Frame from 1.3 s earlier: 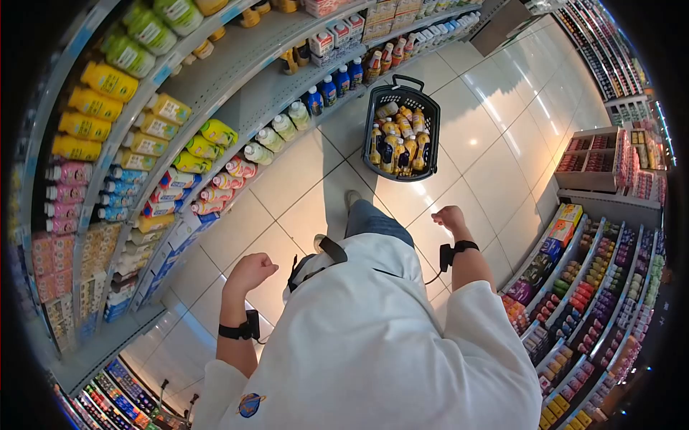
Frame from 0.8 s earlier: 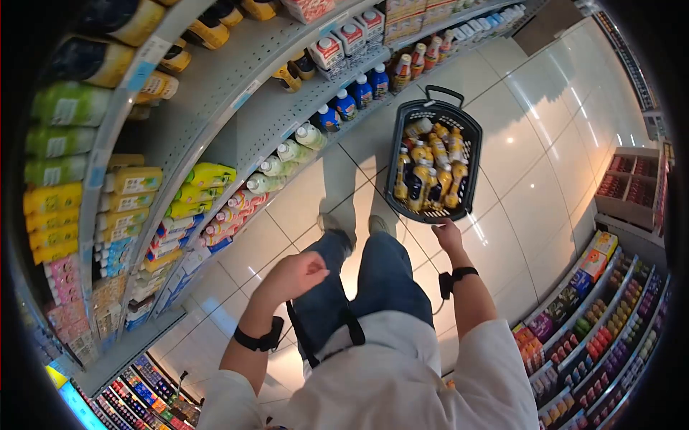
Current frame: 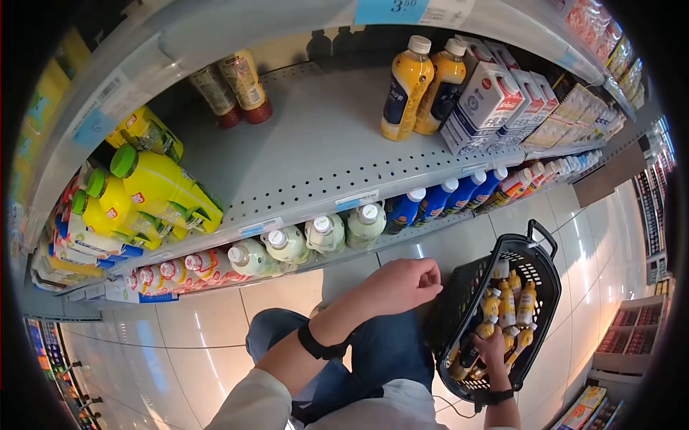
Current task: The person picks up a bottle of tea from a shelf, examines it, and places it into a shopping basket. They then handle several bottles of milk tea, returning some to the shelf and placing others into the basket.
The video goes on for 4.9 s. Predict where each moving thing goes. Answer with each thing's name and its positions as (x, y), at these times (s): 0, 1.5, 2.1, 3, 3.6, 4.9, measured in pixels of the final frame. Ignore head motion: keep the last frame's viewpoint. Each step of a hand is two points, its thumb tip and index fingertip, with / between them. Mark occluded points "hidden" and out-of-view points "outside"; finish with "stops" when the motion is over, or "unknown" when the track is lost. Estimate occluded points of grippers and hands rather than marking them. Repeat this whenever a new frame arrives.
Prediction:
yellow milk tea bottle with navy label: (474, 346) (462, 338) (453, 316) (452, 318) (431, 331) (411, 303)
left hand: (437, 289)/(432, 283) (432, 374)/(464, 348) (442, 374)/(444, 338) (428, 348)/(442, 328) (436, 362)/(427, 336) (416, 323)/(414, 317)
right hand: (474, 337)/(492, 328) (476, 369)/(458, 325) (462, 359)/(462, 304) (465, 350)/(452, 319) (435, 355)/(433, 338) (478, 348)/(497, 329)

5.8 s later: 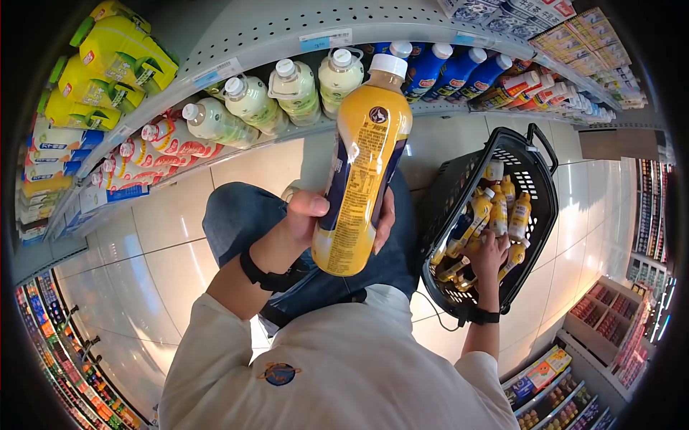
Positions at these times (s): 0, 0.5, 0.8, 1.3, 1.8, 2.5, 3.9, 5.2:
yellow milk tea bottle with navy label: (361, 170) (362, 144) (336, 142) (351, 150) (364, 149) (378, 188) hidden hidden
left hand: (318, 193)/(385, 213) (343, 154)/(371, 137) (349, 147)/(364, 132) (335, 143)/(366, 139) (350, 156)/(371, 144) (370, 184)/(391, 174) unknown

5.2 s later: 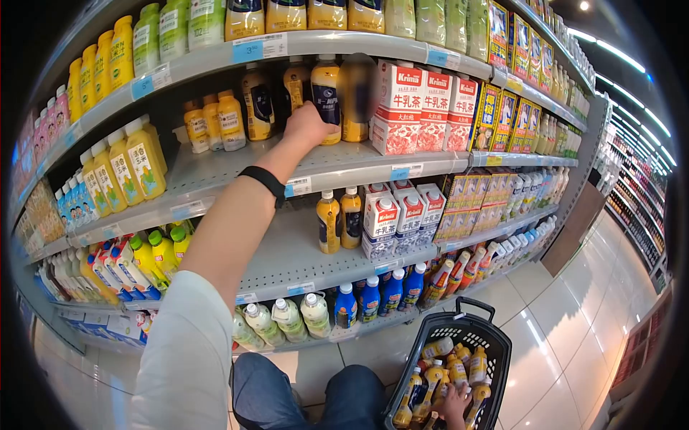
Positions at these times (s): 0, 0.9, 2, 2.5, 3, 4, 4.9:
yellow milk tea bottle with navy label: (326, 100) (326, 107) (301, 111) (306, 106) (323, 102) (326, 105) hidden
left hand: (336, 131)/(314, 114) (343, 129)/(316, 123) (324, 126)/(296, 133) (326, 122)/(299, 123) (340, 124)/(312, 118) (339, 134)/(317, 132) (344, 391)/(360, 372)
right hand: (429, 407)/(449, 387) (449, 395)/(451, 386) (431, 404)/(449, 388) (431, 407)/(453, 387) (431, 407)/(452, 387) (430, 410)/(450, 385) (444, 410)/(448, 401)

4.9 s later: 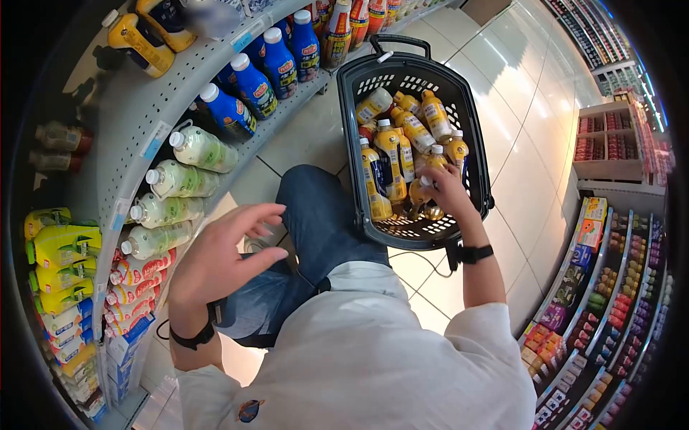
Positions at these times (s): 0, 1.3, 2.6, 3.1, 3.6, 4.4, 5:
yellow milk tea bottle with navy label: (426, 181) (218, 211) (103, 215) hidden hidden hidden hidden
left hand: (277, 254)/(279, 206) (262, 250)/(213, 194) (197, 246)/(144, 153) unknown
right hand: (423, 191)/(422, 176) (359, 100)/(342, 74) (227, 217)/(196, 117) (385, 187)/(395, 161) (396, 192)/(399, 182) (395, 188)/(399, 174) (397, 191)/(402, 174)

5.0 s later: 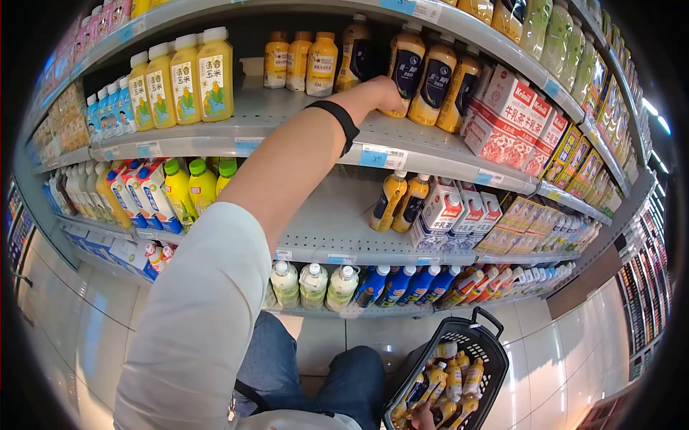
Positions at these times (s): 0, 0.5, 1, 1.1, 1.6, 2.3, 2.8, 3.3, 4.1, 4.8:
yellow milk tea bottle with navy label: hidden hidden hidden hidden (460, 388) (421, 360) (371, 329) (365, 326) (398, 319) (364, 290)
left hand: (409, 116)/(392, 97) (413, 100)/(389, 82) (415, 146)/(397, 104) (405, 224)/(410, 156) (393, 375)/(412, 350) (407, 345)/(420, 338) (370, 305)/(396, 298) (354, 313)/(400, 302) (389, 300)/(401, 293) (366, 280)/(376, 284)
right hand: (412, 409)/(423, 402) (425, 410)/(415, 405) (408, 408)/(421, 410) (407, 410)/(425, 407) (470, 402)/(478, 394) (399, 412)/(442, 391) (371, 400)/(407, 377) (344, 407)/(351, 362) (366, 376)/(382, 346) (338, 352)/(377, 325)

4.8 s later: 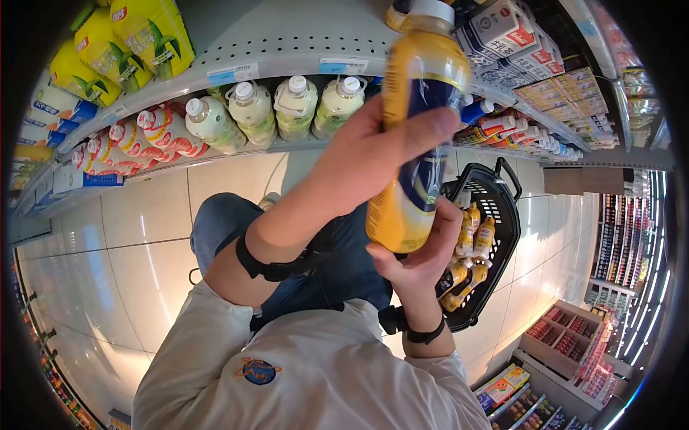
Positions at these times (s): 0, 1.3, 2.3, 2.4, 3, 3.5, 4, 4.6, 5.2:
yellow milk tea bottle with navy label: (418, 129) (411, 218) hidden hidden hidden hidden hidden hidden hidden
left hand: (446, 116)/(440, 119) (408, 127)/(469, 194) unknown
right hand: (366, 251)/(428, 192) (341, 294)/(378, 277) (426, 258)/(442, 249) (425, 258)/(440, 249) (420, 261)/(434, 252) (422, 256)/(433, 249) (414, 248)/(426, 239) (425, 262)/(435, 251) (418, 254)/(425, 247)

